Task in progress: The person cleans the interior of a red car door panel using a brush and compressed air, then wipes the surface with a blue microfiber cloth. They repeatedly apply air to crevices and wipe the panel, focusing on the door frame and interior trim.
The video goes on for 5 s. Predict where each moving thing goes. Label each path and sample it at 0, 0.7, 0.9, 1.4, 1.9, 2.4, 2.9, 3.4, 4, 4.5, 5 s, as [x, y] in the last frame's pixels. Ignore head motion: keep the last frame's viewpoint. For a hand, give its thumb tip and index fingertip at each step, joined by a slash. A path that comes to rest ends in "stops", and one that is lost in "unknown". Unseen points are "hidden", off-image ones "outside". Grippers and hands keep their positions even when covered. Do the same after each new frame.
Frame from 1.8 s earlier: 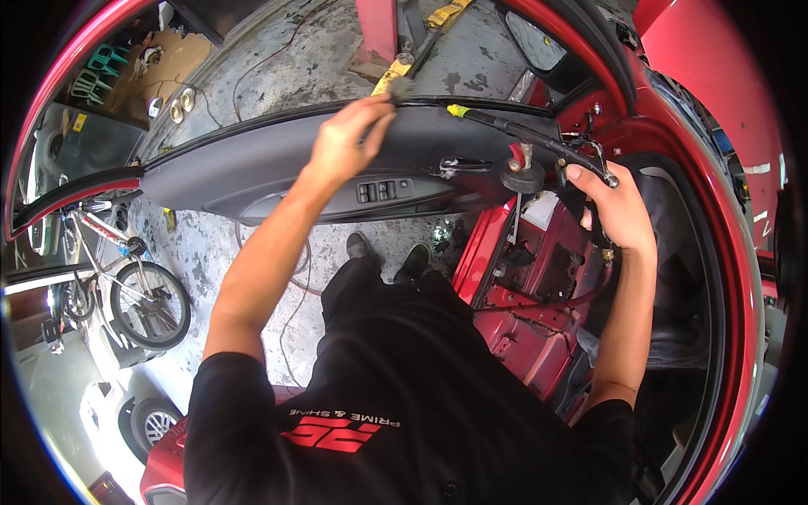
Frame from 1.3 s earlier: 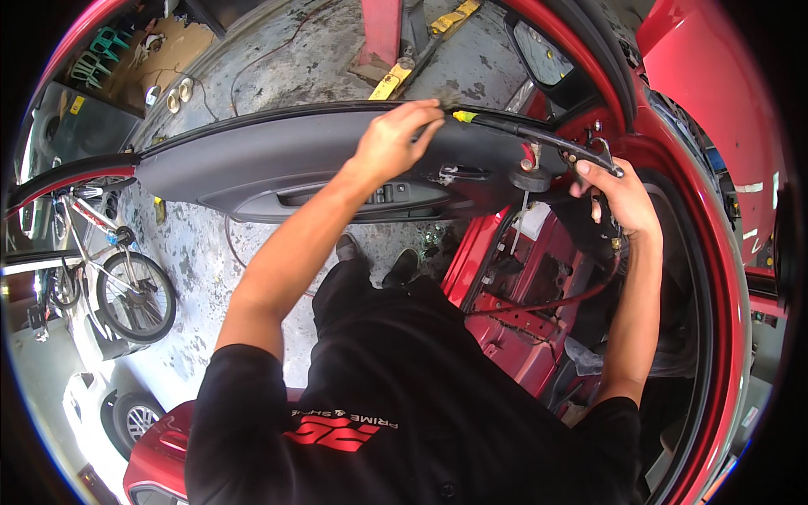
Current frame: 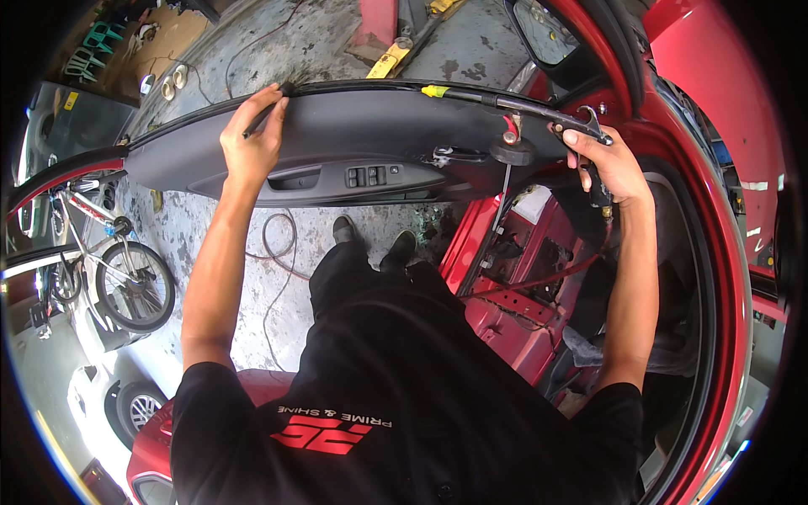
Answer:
black detailing brush: [269, 107] [258, 109] [248, 112] [206, 134] [188, 150] [176, 167] [168, 178] [152, 190] [198, 114] [236, 89] [234, 94]
compressed air cleaning gun with yellow tip: [534, 112] [520, 105] [496, 96] [453, 82] [425, 78] [389, 75] [356, 81] [317, 82] [554, 158] [595, 174] [607, 161]
left hand: [282, 102]/[278, 93] [270, 106]/[264, 97] [260, 105]/[253, 97] [219, 126]/[209, 119] [198, 146]/[187, 138] [184, 162]/[173, 156] [175, 173]/[164, 167] [158, 184]/[148, 181] [204, 115]/[194, 105] [242, 90]/[234, 78] [239, 96]/[230, 86]
right hand: [564, 133]/[554, 134] [552, 126]/[543, 127] [531, 113]/[523, 114] [486, 95]/[480, 97] [457, 91]/[455, 95] [421, 87]/[428, 91] [388, 93]/[399, 96] [345, 90]/[356, 92] [575, 194]/[564, 185] [607, 207]/[598, 207] [615, 183]/[614, 196]

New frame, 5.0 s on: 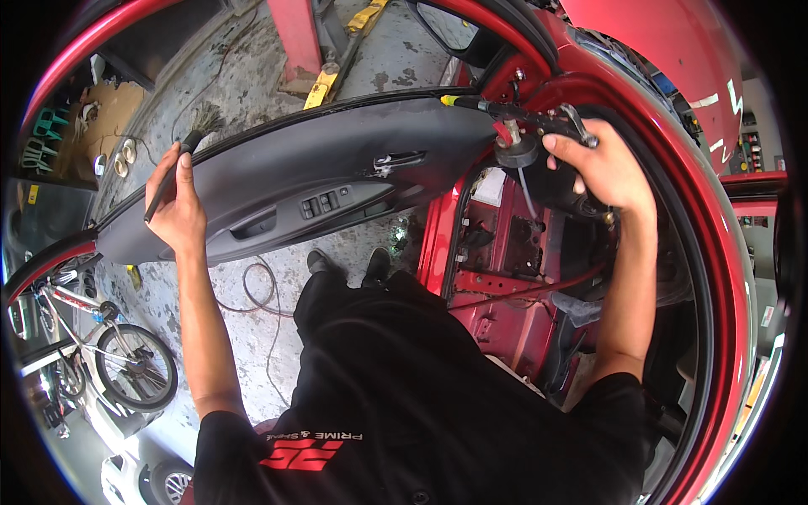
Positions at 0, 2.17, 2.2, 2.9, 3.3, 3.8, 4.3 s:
black detailing brush: [178, 159] [174, 166] [175, 166] [174, 166] [176, 163] [154, 200] [126, 219]
compressed air cleaning gun with yellow tip: [534, 122] [538, 115] [540, 116] [551, 117] [526, 117] [453, 111] [347, 143]
left hand: [183, 160]/[173, 152] [183, 162]/[173, 153] [183, 161]/[174, 153] [179, 163]/[169, 155] [187, 160]/[177, 150] [170, 189]/[158, 180] [153, 197]/[147, 192]
right hand: [547, 140]/[552, 153] [552, 133]/[558, 145] [554, 134]/[559, 147] [562, 134]/[571, 150] [548, 140]/[556, 151] [464, 137]/[473, 138] [328, 180]/[347, 173]

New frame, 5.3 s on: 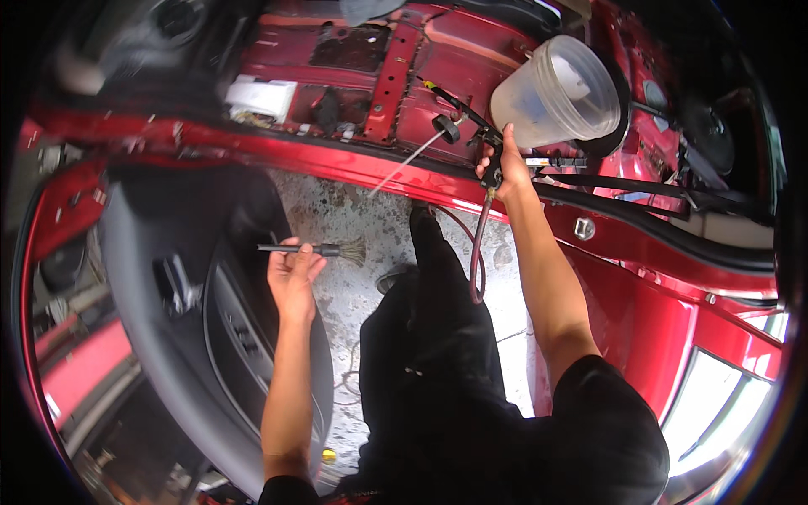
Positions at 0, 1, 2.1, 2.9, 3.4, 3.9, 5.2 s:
black detailing brush: [312, 250] [426, 131] [430, 124] stops
compressed air cleaning gun with yellow tip: [472, 119] [464, 112] [480, 93] stops
blue microfiber cloth: hidden hidden [550, 119] [523, 121] [566, 82] [591, 99] [581, 105]
left hand: [305, 245]/[296, 240] [413, 140]/[410, 144] [366, 167]/[353, 172] [489, 113]/[487, 108] [585, 90]/[581, 73] [591, 103]/[579, 91] [576, 80]/[570, 93]
right hand: [509, 123]/[491, 143] [490, 128]/[474, 138] [527, 125]/[522, 120] [525, 110]/[532, 112] [581, 90]/[580, 95] [618, 101]/[610, 93] [595, 82]/[591, 87]

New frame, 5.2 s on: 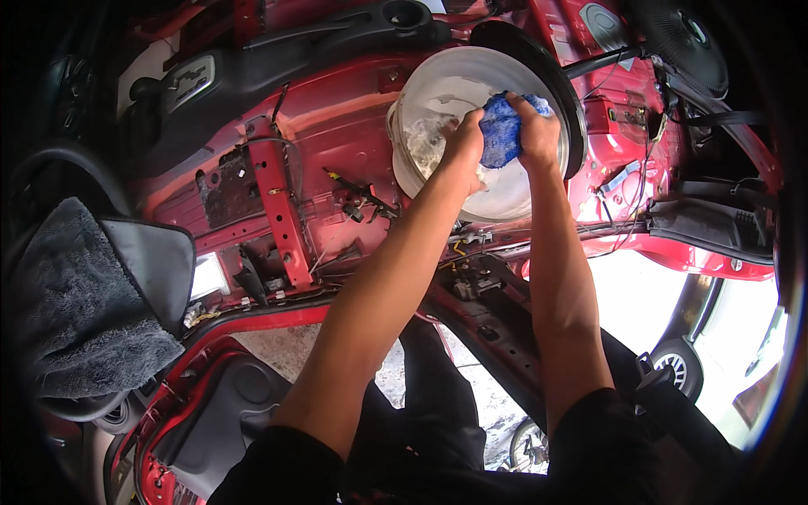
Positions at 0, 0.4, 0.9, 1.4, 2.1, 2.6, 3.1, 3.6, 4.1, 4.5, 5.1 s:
blue microfiber cloth: [504, 129] [488, 126] [482, 118] [490, 117] [503, 125] [498, 105] [521, 130] [517, 137] [525, 162] [492, 121] [349, 142]
left hand: [478, 106]/[481, 119] [474, 87]/[480, 94] [483, 104]/[463, 100] [502, 116]/[481, 105] [503, 90]/[496, 104] [506, 107]/[486, 96] [520, 131]/[510, 117] [532, 133]/[513, 126] [534, 135]/[515, 143] [472, 53]/[469, 83] [382, 166]/[379, 149]
right hand: [508, 93]/[507, 96] [489, 100]/[491, 104] [494, 105]/[486, 102] [503, 114]/[486, 113] [508, 103]/[517, 115] [497, 118]/[506, 119] [510, 113]/[497, 103] [506, 106]/[490, 97] [504, 108]/[486, 103] [488, 118]/[502, 111] [399, 133]/[394, 123]

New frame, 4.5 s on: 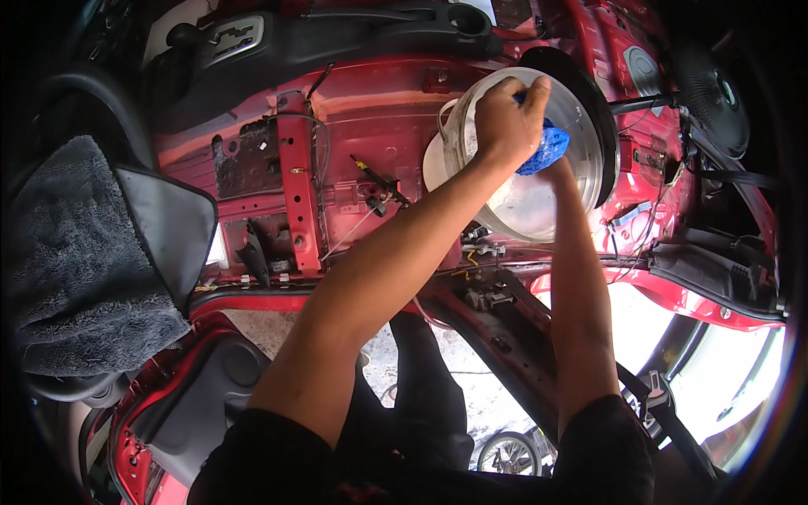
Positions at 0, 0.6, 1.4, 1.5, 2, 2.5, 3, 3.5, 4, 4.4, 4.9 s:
blue microfiber cloth: [542, 145] [399, 146] [348, 435] [346, 448] [333, 494] [291, 499] outside outside outside [176, 471] [171, 456]
left hand: [545, 80]/[531, 106] [466, 171]/[459, 153] [312, 429]/[318, 419] [311, 431]/[311, 417] [319, 493]/[315, 488] outside/[286, 495] outside outside [212, 488]/[197, 483] [198, 465]/[185, 466] [194, 463]/[187, 465]
right hand: [530, 139]/[541, 134] [467, 139]/[459, 128] [349, 450]/[339, 440] [350, 467]/[336, 460] [345, 501]/[320, 486] [301, 498]/[259, 491] outside outside outside [154, 473]/[144, 458] [165, 464]/[155, 454]

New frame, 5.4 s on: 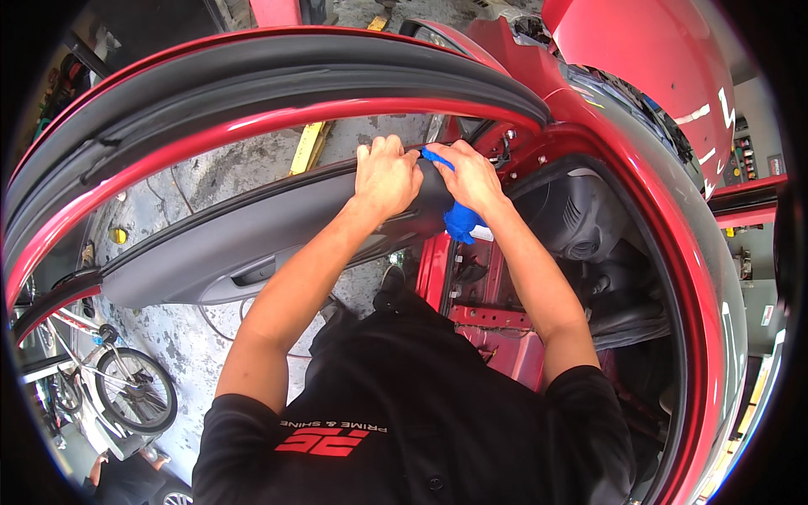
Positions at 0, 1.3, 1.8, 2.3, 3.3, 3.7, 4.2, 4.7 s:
blue microfiber cloth: [457, 206] [467, 206] [470, 203] [459, 199] [469, 206] [445, 207] [438, 207] [393, 215]
left hand: [417, 173]/[414, 154] [402, 181]/[397, 160] [401, 190]/[394, 161] [433, 198]/[418, 159] [376, 205]/[359, 169] [332, 210]/[315, 177] [321, 209]/[305, 180] [284, 215]/[267, 191]
right hand: [436, 164]/[432, 148] [453, 159]/[450, 148] [456, 150]/[452, 144] [437, 153]/[432, 145] [448, 153]/[445, 147] [435, 155]/[428, 147] [414, 155]/[411, 151] [364, 163]/[358, 157]

